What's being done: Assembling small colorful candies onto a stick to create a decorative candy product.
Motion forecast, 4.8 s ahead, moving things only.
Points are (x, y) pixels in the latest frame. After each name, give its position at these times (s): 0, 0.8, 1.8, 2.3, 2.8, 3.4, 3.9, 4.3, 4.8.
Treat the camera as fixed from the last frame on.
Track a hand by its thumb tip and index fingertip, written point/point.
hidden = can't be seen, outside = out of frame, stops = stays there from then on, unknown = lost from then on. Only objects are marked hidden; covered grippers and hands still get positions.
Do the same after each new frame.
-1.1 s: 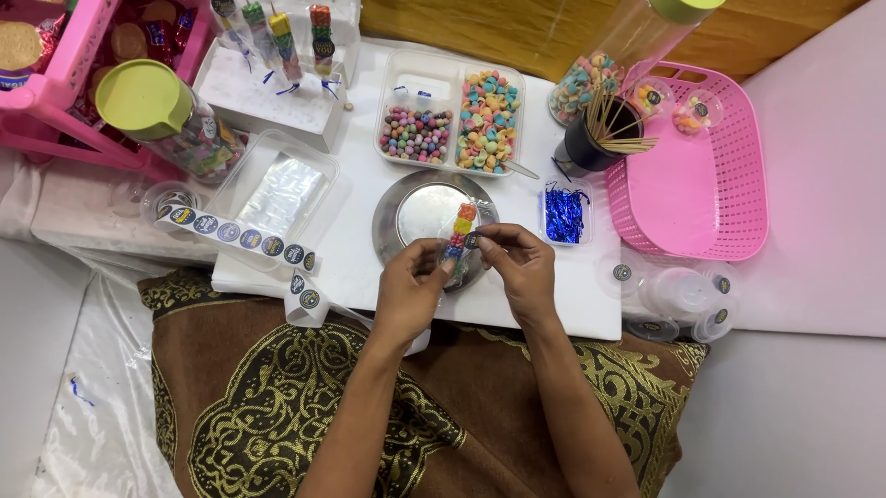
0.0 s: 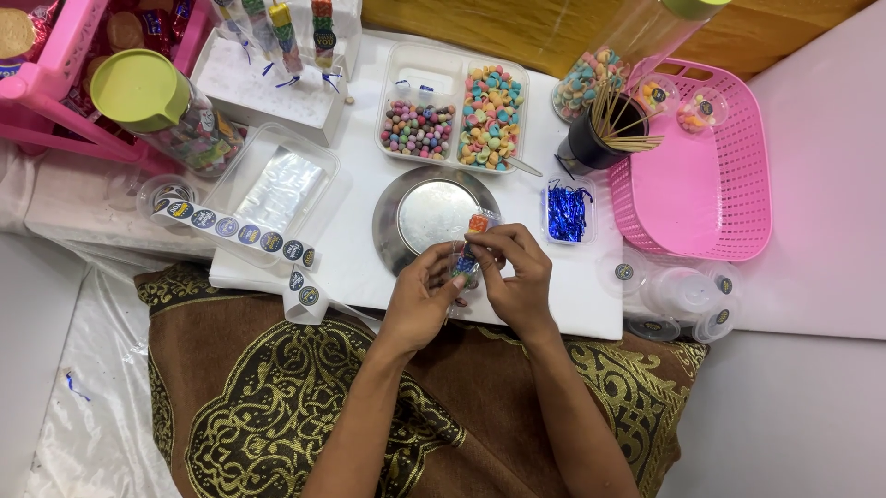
wrapped rainbow candy skewer: (471, 250) (467, 251) (260, 145) (215, 36) (251, 53) (226, 46) (228, 47) stops
left hand: (464, 278)/(467, 244) (469, 277)/(465, 244) (317, 186)/(305, 175) (247, 70)/(231, 51) (253, 85)/(248, 77) (244, 91)/(235, 77) (250, 91)/(240, 81) (254, 96)/(245, 89) (259, 89)/(245, 79)
right hand: (474, 243)/(466, 235) (499, 233)/(508, 203) (483, 248)/(484, 221) (455, 263)/(449, 245) (447, 265)/(439, 249) (440, 269)/(432, 250) stops

